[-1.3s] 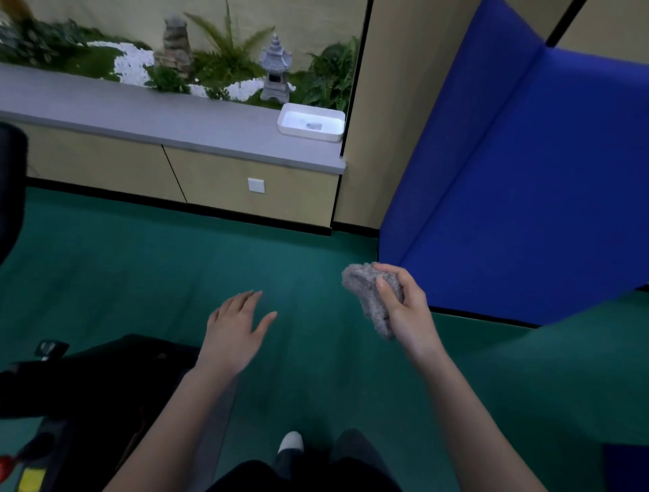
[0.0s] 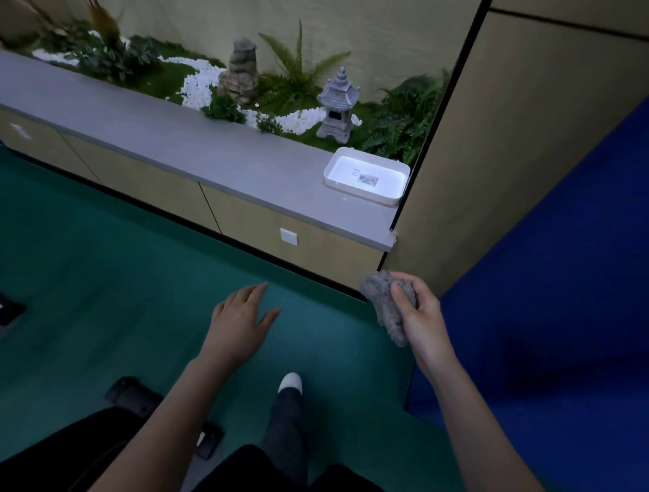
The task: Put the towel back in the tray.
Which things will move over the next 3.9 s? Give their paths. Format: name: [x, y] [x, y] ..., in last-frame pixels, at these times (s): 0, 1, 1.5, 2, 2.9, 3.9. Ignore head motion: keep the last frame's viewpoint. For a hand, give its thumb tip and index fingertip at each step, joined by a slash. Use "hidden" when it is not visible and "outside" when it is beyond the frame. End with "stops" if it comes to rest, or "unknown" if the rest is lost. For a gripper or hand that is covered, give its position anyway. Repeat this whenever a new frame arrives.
gray towel: [387, 303] [343, 162] [354, 130] [358, 96] [356, 68] [370, 60]
left hand: [277, 305]/[264, 278] [269, 165]/[260, 159] [293, 127]/[286, 122] [321, 95]/[320, 95] [359, 57]/[358, 57] [368, 47]/[375, 55]
right hand: [394, 284]/[389, 275] [347, 151]/[343, 147] [350, 124]/[353, 118] [364, 87]/[361, 86] [367, 60]/[359, 67] [386, 48]/[390, 47]

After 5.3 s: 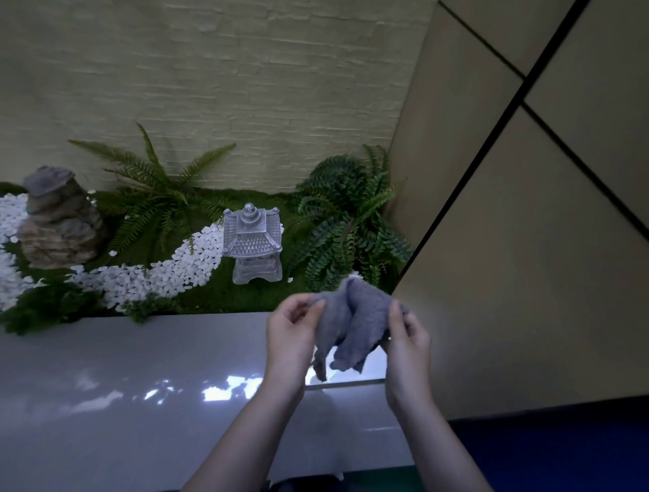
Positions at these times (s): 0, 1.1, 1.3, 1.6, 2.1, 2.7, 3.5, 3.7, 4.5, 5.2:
gray towel: [351, 323] [340, 327] [327, 330] [331, 333] [351, 338] [338, 332] [343, 339] [332, 337] [346, 348] [337, 344]
left hand: [320, 304]/[325, 301] [346, 306]/[337, 304] [328, 305]/[331, 303] [327, 293]/[329, 289] [327, 293]/[321, 266] [326, 300]/[333, 306] [336, 297]/[338, 304] [318, 295]/[318, 305] [322, 324]/[320, 331] [324, 337]/[315, 324]
right hand: [392, 302]/[375, 312] [358, 303]/[332, 313] [366, 310]/[366, 294] [356, 309]/[346, 301] [341, 307]/[344, 313] [361, 338]/[365, 333] [369, 322]/[330, 320] [348, 329]/[334, 321] [364, 327]/[365, 329] [349, 334]/[353, 323]

